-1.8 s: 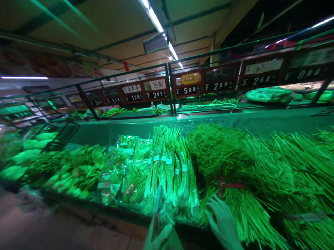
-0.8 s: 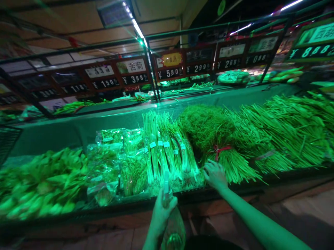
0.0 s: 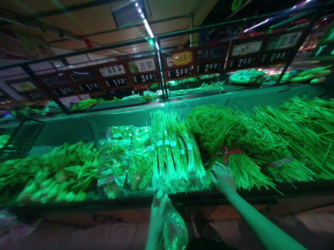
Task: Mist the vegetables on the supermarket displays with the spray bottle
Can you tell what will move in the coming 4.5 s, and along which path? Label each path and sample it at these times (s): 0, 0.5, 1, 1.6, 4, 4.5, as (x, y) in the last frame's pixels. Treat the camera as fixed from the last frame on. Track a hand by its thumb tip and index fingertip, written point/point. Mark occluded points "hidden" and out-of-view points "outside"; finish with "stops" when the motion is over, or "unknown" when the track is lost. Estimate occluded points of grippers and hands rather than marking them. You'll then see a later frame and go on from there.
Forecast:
clear plastic spray bottle: (172, 224) (197, 208) (169, 187) (185, 171) hidden hidden
left hand: (166, 194)/(162, 191) (203, 181)/(198, 172) (166, 164)/(161, 162) (189, 148)/(184, 146) unknown
right hand: (212, 172)/(211, 171) (213, 172)/(210, 171) (213, 172)/(210, 171) (213, 172)/(210, 171) (219, 179)/(212, 176) unknown

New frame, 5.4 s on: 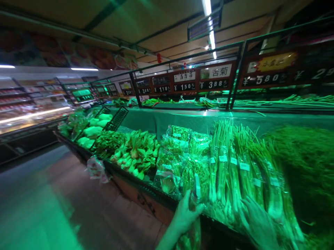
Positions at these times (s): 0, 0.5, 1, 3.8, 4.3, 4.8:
clear plastic spray bottle: (192, 226) (161, 197) (182, 194) hidden hidden (145, 197)
left hand: (202, 208)/(198, 196) (168, 177)/(166, 173) (193, 176)/(192, 171) unknown

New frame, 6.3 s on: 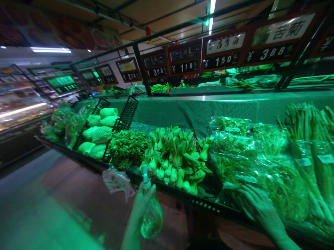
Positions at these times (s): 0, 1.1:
clear plastic spray bottle: (151, 210) (175, 183)
left hand: (155, 185)/(151, 181) (185, 163)/(181, 160)

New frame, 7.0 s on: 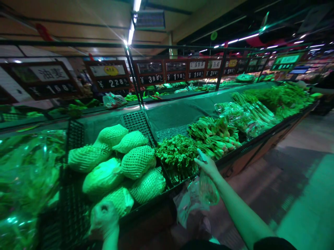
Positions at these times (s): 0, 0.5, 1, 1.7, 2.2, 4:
clear plastic spray bottle: (207, 185) (180, 182) (207, 176) (182, 229) (171, 237) (142, 202)
left hand: (108, 202)/(106, 208) (107, 202)/(107, 208) (106, 203)/(109, 207) (106, 204)/(109, 208) (81, 218)/(85, 220) (81, 217)/(84, 220)
right hand: (194, 159)/(195, 160) (162, 161)/(165, 160) (195, 151)/(195, 149) (157, 206)/(156, 197) (140, 222)/(142, 212) (120, 177)/(125, 176)

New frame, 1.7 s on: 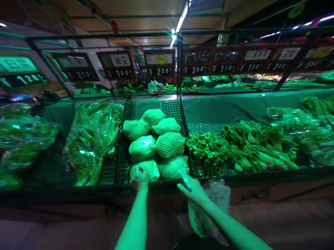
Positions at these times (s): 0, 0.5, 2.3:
clear plastic spray bottle: (199, 215) (187, 214) (169, 176)
left hand: (141, 167)/(141, 170) (125, 168)/(127, 171) (125, 168)/(126, 171)
right hand: (179, 185)/(179, 178) (164, 190)/(166, 184) (156, 150)/(159, 151)

